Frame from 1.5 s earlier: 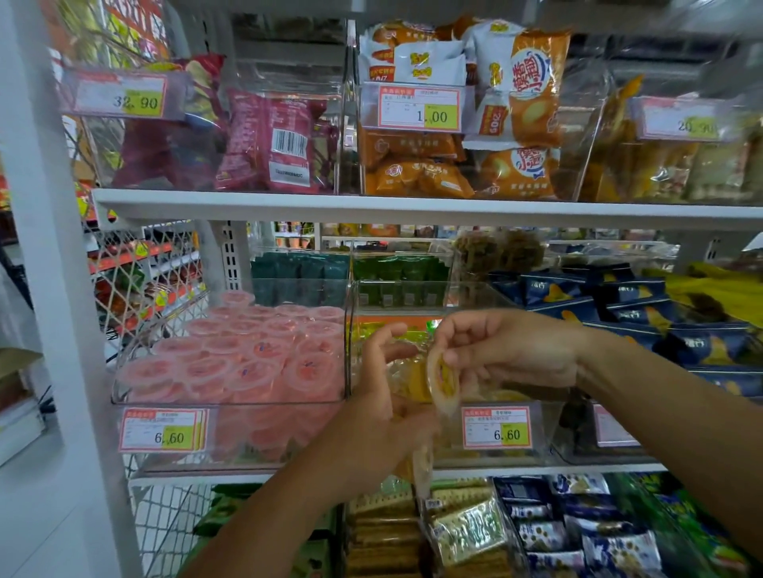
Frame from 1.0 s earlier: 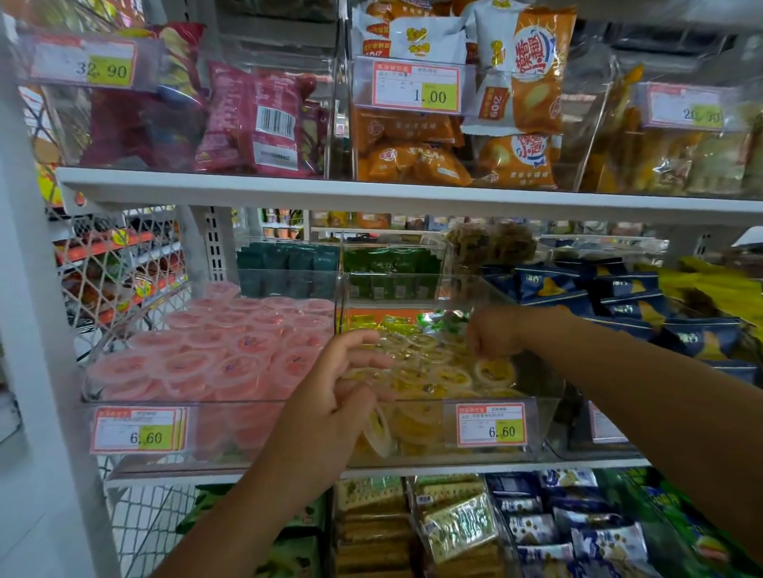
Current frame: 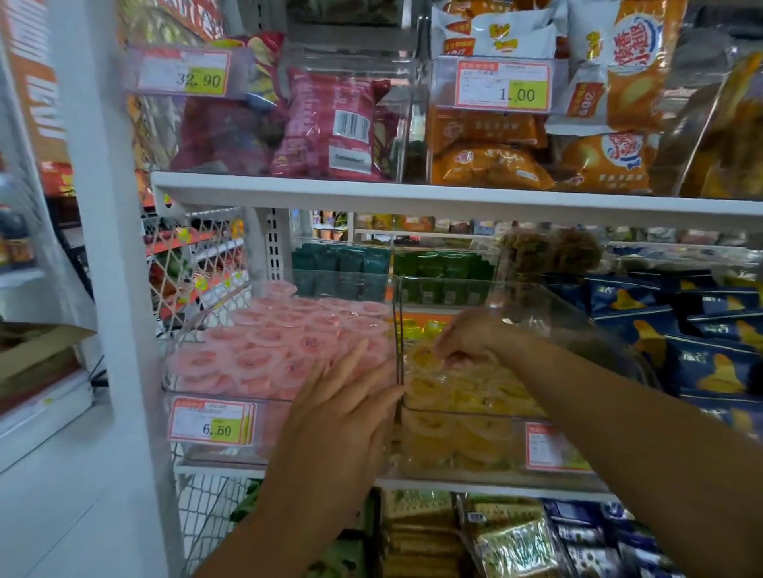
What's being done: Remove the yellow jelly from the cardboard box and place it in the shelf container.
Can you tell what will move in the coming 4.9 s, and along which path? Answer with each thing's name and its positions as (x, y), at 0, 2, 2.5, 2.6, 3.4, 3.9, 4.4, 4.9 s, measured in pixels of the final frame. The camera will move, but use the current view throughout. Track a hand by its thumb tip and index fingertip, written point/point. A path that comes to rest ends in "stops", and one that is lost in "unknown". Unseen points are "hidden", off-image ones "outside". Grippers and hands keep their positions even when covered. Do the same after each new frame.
left hand: (384, 414)/(401, 396) outside unknown
right hand: (433, 351)/(439, 356) outside outside outside outside outside outside outside

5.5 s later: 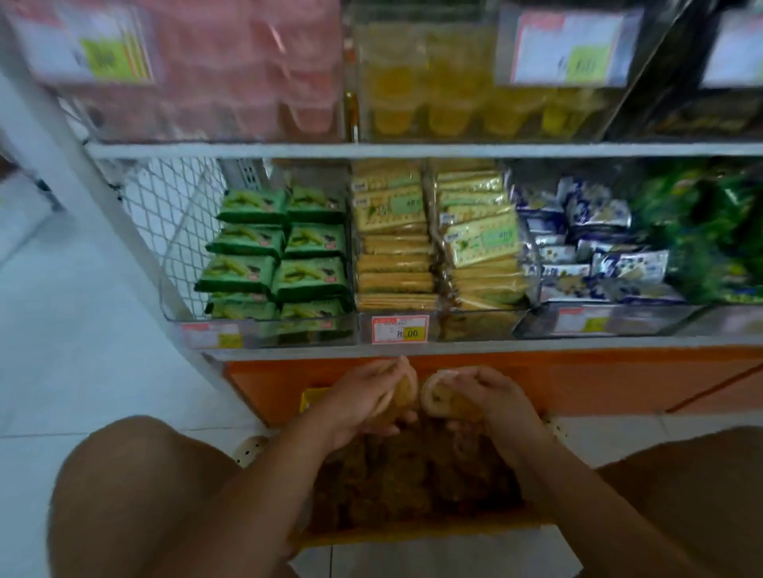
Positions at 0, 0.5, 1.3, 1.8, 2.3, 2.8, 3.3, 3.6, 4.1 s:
yellow jelly cup: (402, 386) (401, 87) outside outside outside outside (544, 12) (538, 14) hidden
yellow jelly cup: (381, 417) (359, 166) outside outside outside outside outside outside outside
handful of yellow jelly cups: (446, 396) (517, 79) (468, 17) (501, 19) hidden hidden hidden hidden hidden
left hand: (408, 361)/(416, 373) (407, 36)/(429, 61) outside outside outside outside outside outside outside
right hand: (447, 377)/(445, 379) (522, 28)/(523, 42) (426, 20)/(433, 27) (479, 10)/(487, 21) (422, 28)/(407, 10) outside outside (527, 1)/(517, 15) outside

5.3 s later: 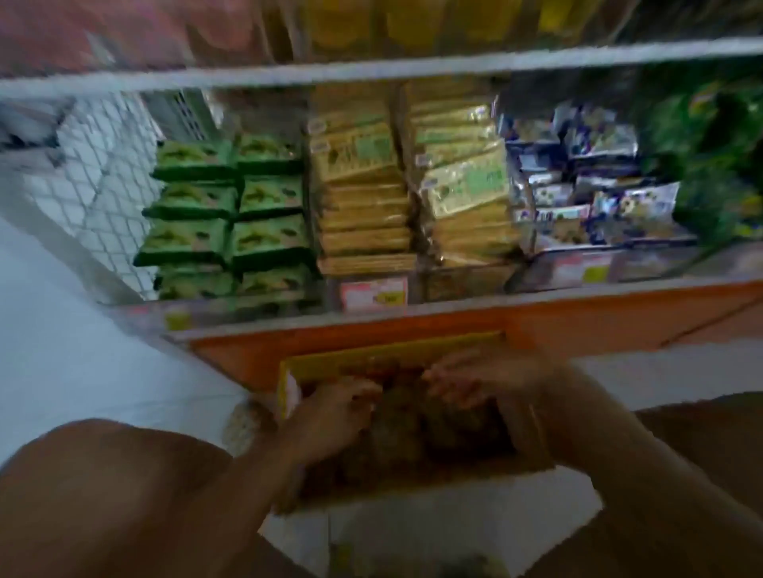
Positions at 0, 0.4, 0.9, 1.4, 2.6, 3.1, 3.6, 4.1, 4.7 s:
yellow jelly cup: hidden hidden hidden hidden hidden (382, 468) (378, 412) (392, 393) (393, 220)
yellow jelly cup: hidden hidden hidden hidden hidden hidden (358, 443) (380, 447) (360, 332)
handful of yellow jelly cups: hidden hidden hidden hidden hidden (408, 436) (413, 421) (437, 422) (474, 257)
left hand: (372, 400)/(385, 389) (342, 436)/(353, 437) (344, 454)/(348, 448) (352, 446)/(345, 435) (369, 463)/(371, 455) (376, 462)/(376, 462) (370, 398)/(375, 398) (421, 406)/(405, 372) (437, 216)/(427, 178)
right hand: (442, 370)/(429, 377) (432, 428)/(430, 425) (406, 435)/(407, 426) (391, 442)/(391, 434) (398, 457)/(393, 454) (391, 428)/(391, 415) (404, 416)/(396, 412) (428, 381)/(419, 381) (488, 237)/(465, 236)

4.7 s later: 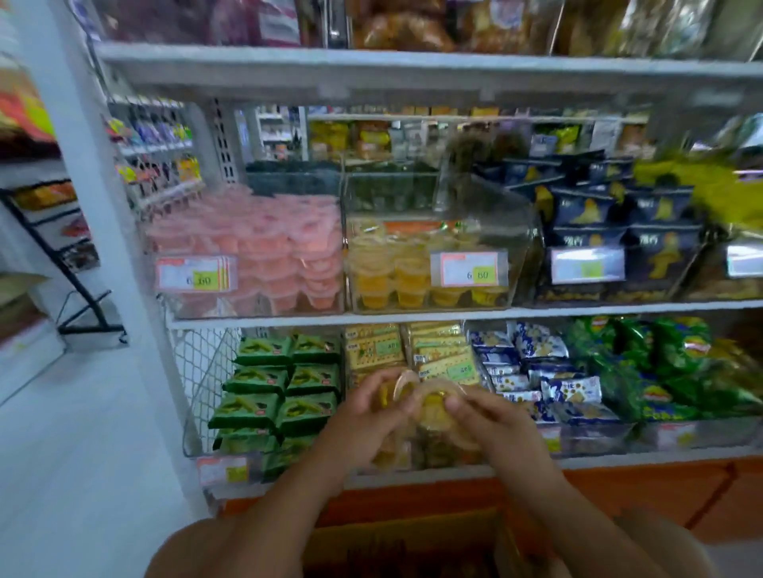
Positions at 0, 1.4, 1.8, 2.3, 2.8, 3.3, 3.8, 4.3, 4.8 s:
yellow jelly cup: (402, 390) (322, 170) (327, 169) (349, 173) (453, 214) (454, 225) hidden hidden hidden
yellow jelly cup: (384, 450) (297, 211) (300, 210) (305, 194) (311, 179) (335, 166) (369, 182) (371, 217) hidden
handful of yellow jelly cups: (439, 408) (428, 220) (425, 222) (422, 218) (422, 218) (422, 218) (422, 218) hidden hidden
left hand: (421, 388)/(417, 370) (328, 159)/(327, 156) (332, 160)/(335, 155) (356, 161)/(359, 149) (321, 169)/(337, 140) (349, 187)/(350, 135) (375, 192)/(383, 128) (357, 190)/(359, 184) (354, 195)/(355, 180)
right hand: (448, 400)/(436, 398) (423, 229)/(424, 227) (423, 224)/(410, 222) (392, 180)/(374, 173) (449, 203)/(445, 205) (450, 216)/(436, 219) (373, 175)/(372, 188) (367, 214)/(371, 208) (365, 233)/(363, 221)

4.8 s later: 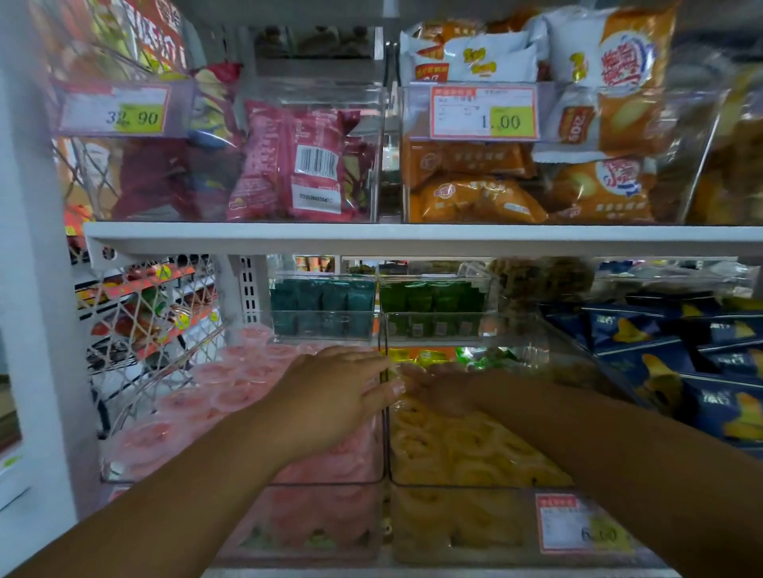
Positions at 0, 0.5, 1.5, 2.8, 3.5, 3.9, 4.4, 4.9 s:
left hand: (402, 385)/(400, 349) outside outside outside outside outside outside outside
right hand: (406, 390)/(402, 367) outside outside outside outside outside outside outside

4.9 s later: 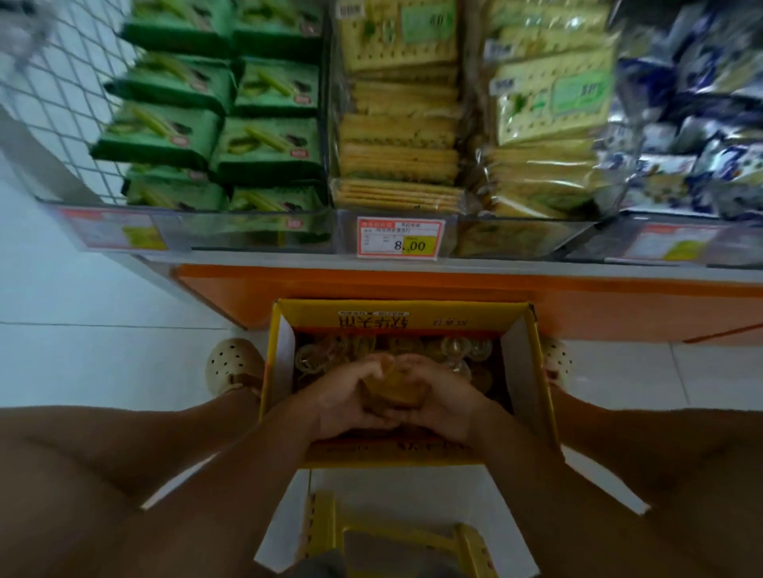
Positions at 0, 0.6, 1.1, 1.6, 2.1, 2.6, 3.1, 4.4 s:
handful of yellow jelly cups: (407, 387) (431, 368) (472, 311) hidden outside outside hidden hidden
yellow jelly cup: (379, 384) (369, 375) (387, 304) hidden hidden hidden hidden hidden
left hand: (394, 378)/(402, 365) (383, 347)/(391, 348) (407, 264)/(420, 243) unknown
right hand: (397, 377)/(389, 364) (438, 348)/(416, 347) (464, 295)/(457, 292) unknown

